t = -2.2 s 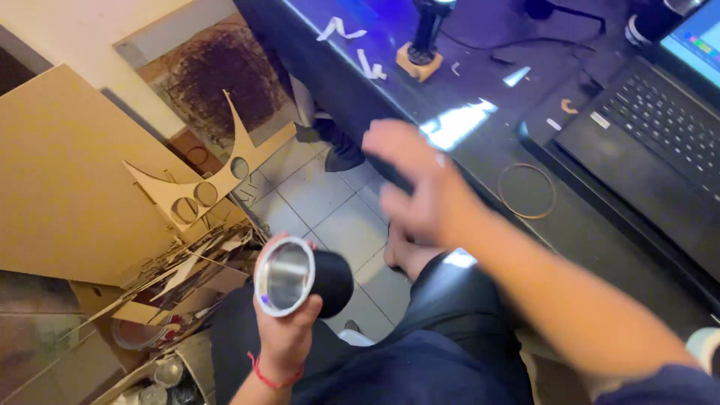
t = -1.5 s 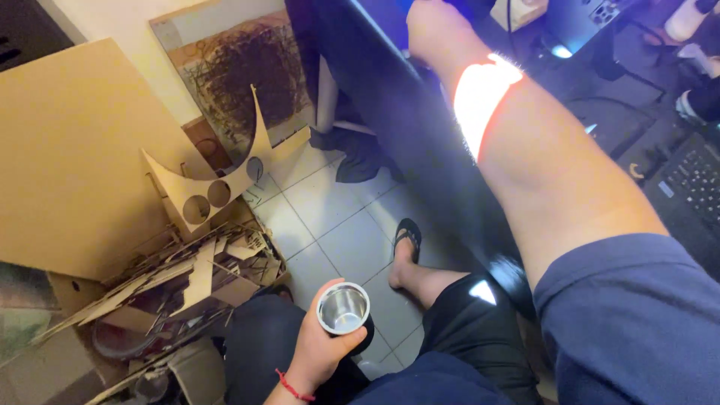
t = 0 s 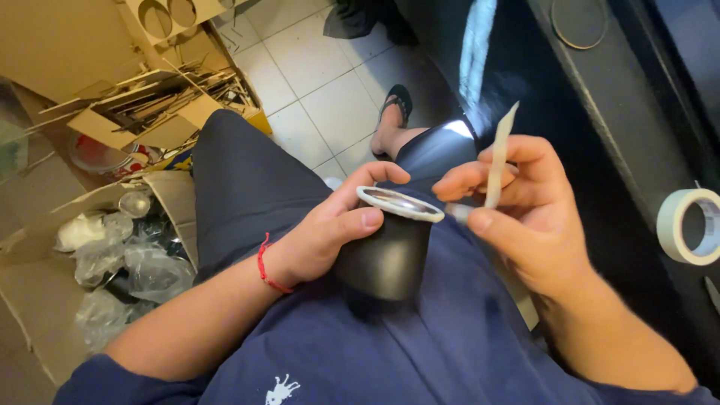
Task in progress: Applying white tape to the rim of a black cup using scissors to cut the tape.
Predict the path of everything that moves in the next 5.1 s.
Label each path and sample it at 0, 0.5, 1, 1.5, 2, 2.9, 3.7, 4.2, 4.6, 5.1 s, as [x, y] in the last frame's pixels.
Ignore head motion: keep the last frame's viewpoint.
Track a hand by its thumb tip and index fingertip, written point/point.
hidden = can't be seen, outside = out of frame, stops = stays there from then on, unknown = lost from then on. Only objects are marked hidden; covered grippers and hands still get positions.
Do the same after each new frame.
black cup with steel interior: [386, 243] [388, 265] [396, 266] [393, 263] [381, 276] [378, 281] [379, 281] [381, 275] [380, 276] [377, 279]
white tape strip: [497, 158] [547, 134] [542, 132] [541, 277] [518, 270] [436, 243] [423, 232] [425, 240] [415, 253] [405, 262]
left hand: [378, 216]/[406, 180] [366, 219]/[410, 157] [394, 217]/[395, 230] [394, 221]/[390, 237] [399, 219]/[362, 236] [418, 237]/[358, 241] [434, 241]/[362, 242] [405, 224]/[364, 245] [395, 236]/[362, 250] [375, 239]/[353, 252]
right hand: [473, 219]/[486, 166] [440, 240]/[549, 134] [500, 225]/[553, 124] [537, 243]/[534, 264] [505, 240]/[512, 265] [451, 244]/[463, 267] [432, 238]/[460, 263] [437, 245]/[450, 256] [427, 257]/[447, 273] [426, 256]/[439, 269]

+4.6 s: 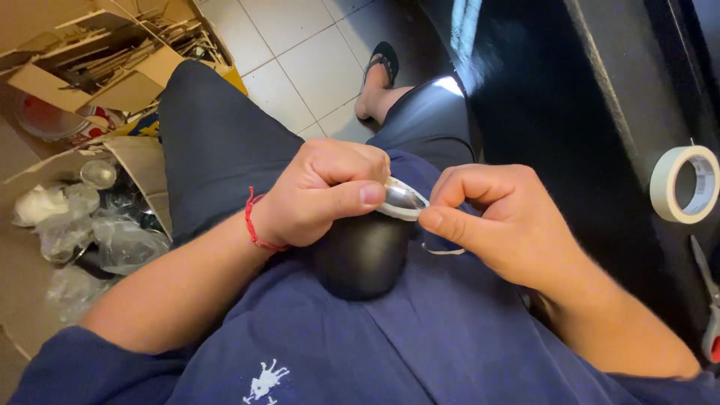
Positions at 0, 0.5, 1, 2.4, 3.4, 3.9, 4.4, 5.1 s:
black cup with steel interior: [366, 239] [363, 241] [355, 245] [367, 243] [366, 267] [357, 268] [370, 265] [382, 255]
white tape strip: [405, 213] [393, 223] [382, 222] [379, 215] [373, 232] [370, 222] [385, 226] [390, 213]
left hand: [382, 192]/[346, 211] [360, 195]/[336, 212] [347, 186]/[327, 200] [355, 175]/[334, 205] [340, 183]/[326, 219] [338, 181]/[324, 212] [360, 186]/[337, 224] [362, 190]/[373, 188]
right hand: [417, 217]/[439, 235] [416, 216]/[430, 231] [406, 220]/[416, 230] [403, 212]/[402, 169] [409, 236]/[422, 224] [404, 220]/[394, 201] [422, 242]/[414, 192] [421, 214]/[421, 198]

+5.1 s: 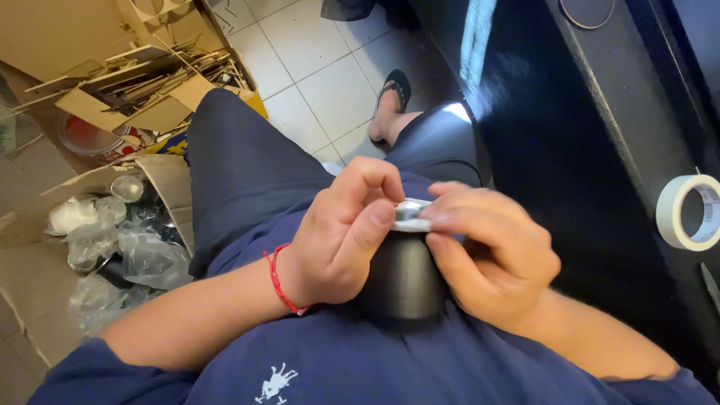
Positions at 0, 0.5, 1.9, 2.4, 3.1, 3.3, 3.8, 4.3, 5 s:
black cup with steel interior: [402, 264] [413, 288] [393, 244] [374, 235] [349, 196] [343, 191] [300, 171] [271, 151] [285, 143]
white tape strip: [409, 226] [420, 248] [403, 214] [398, 208] [357, 145] [348, 140] hidden hidden hidden
left hand: [385, 205]/[394, 204] [415, 266]/[436, 241] [362, 200]/[373, 200] [362, 191]/[378, 198] [327, 136]/[350, 148] [333, 137]/[337, 157] [298, 143]/[281, 156] [250, 120]/[246, 150] [305, 84]/[316, 97]
right hand: [437, 228]/[437, 213] [446, 265]/[413, 255] [454, 223]/[409, 197] [407, 226]/[395, 217] [377, 151]/[364, 170] [368, 148]/[357, 168] [363, 17]/[345, 15] outside outside

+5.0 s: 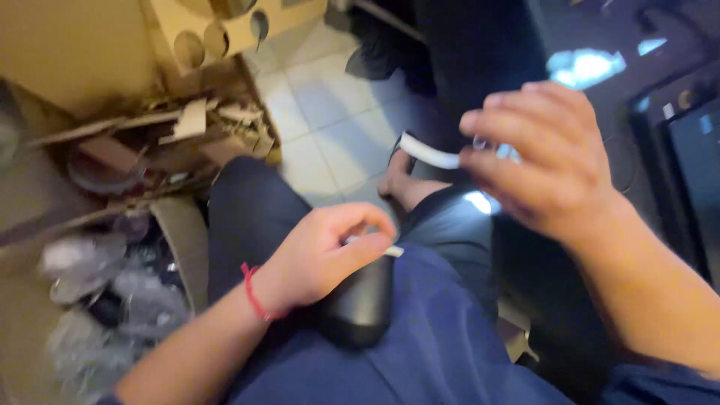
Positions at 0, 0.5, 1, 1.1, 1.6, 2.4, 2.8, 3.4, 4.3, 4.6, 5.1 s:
black cup with steel interior: [360, 292] [408, 364] outside outside outside outside outside outside outside outside outside
white tape strip: [439, 155] [469, 310] [513, 403] outside outside [484, 378] [488, 383] [480, 381] [480, 383] [475, 388] [470, 392]
left hand: [388, 243]/[390, 245] [427, 293]/[422, 323] [493, 381]/[447, 384] [507, 402]/[457, 395] outside [459, 373]/[455, 378] [481, 389]/[455, 392] [471, 381]/[445, 386] [471, 375]/[424, 378] [471, 387]/[427, 385] [454, 385]/[416, 380]
right hand: [471, 157]/[470, 157] [511, 306]/[513, 317] [614, 396]/[589, 376] outside/[533, 373] outside/[483, 370] [487, 383]/[498, 402] [483, 382]/outside [473, 379]/outside [494, 388]/[494, 395] [487, 384]/[484, 388] [481, 391]/[482, 398]

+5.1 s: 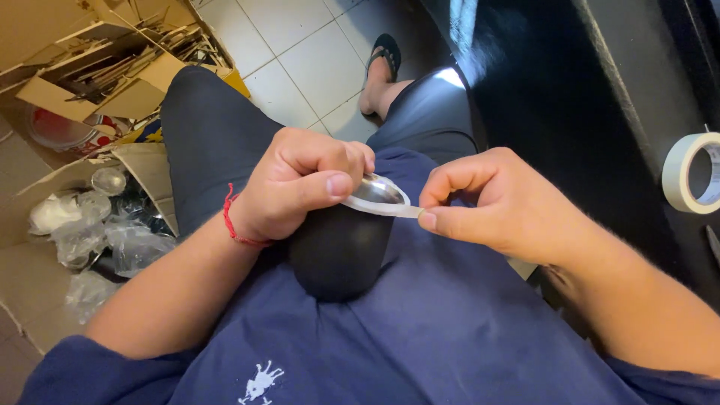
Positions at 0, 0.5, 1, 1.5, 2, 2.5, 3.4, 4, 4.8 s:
black cup with steel interior: [347, 239] [346, 240] [346, 244] [335, 249] [336, 253] [327, 272] [349, 280] [360, 255] [370, 269]
white tape strip: [396, 210] [399, 224] [374, 219] [363, 225] [356, 231] [339, 241] [358, 228] [377, 209] [389, 215]
left hand: [350, 182]/[321, 200] [349, 187]/[320, 199] [341, 189]/[317, 200] [316, 188]/[299, 199] [313, 195]/[300, 207] [294, 188]/[294, 216] [327, 191]/[314, 221] [348, 183]/[322, 204] [371, 191]/[355, 233]
right hand: [421, 219]/[426, 228] [440, 244]/[459, 252] [408, 219]/[412, 222] [411, 213]/[406, 213] [385, 205]/[390, 206] [378, 221]/[389, 214] [419, 225]/[391, 177] [435, 233]/[422, 171] [402, 215]/[402, 209]

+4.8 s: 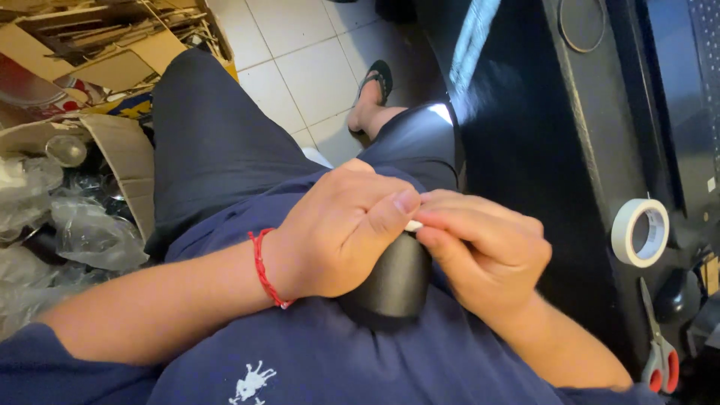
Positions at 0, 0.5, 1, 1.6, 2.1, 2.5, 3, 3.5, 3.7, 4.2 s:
black cup with steel interior: [388, 273] [389, 275] [365, 262] [400, 271] [404, 273] [419, 226] [684, 29] [616, 2] [615, 2] [608, 5]
white tape strip: [413, 226] [418, 248] [384, 237] [417, 252] [407, 274] [442, 223] [612, 24] [569, 25] stops
left hand: [412, 200]/[379, 238] [401, 215]/[385, 232] [359, 205]/[357, 215] [408, 254]/[392, 240] [440, 302]/[368, 268] [425, 302]/[364, 256] [361, 151]/[362, 110] [329, 160]/[331, 156] [329, 159]/[331, 155] [326, 156]/[326, 152]
right hand: [421, 229]/[419, 224] [450, 249]/[424, 250] [439, 254]/[394, 222] [445, 258]/[429, 260] [449, 305]/[414, 276] [516, 249]/[465, 140] [651, 75]/outside [605, 31]/outside [605, 27]/outside [602, 21]/outside

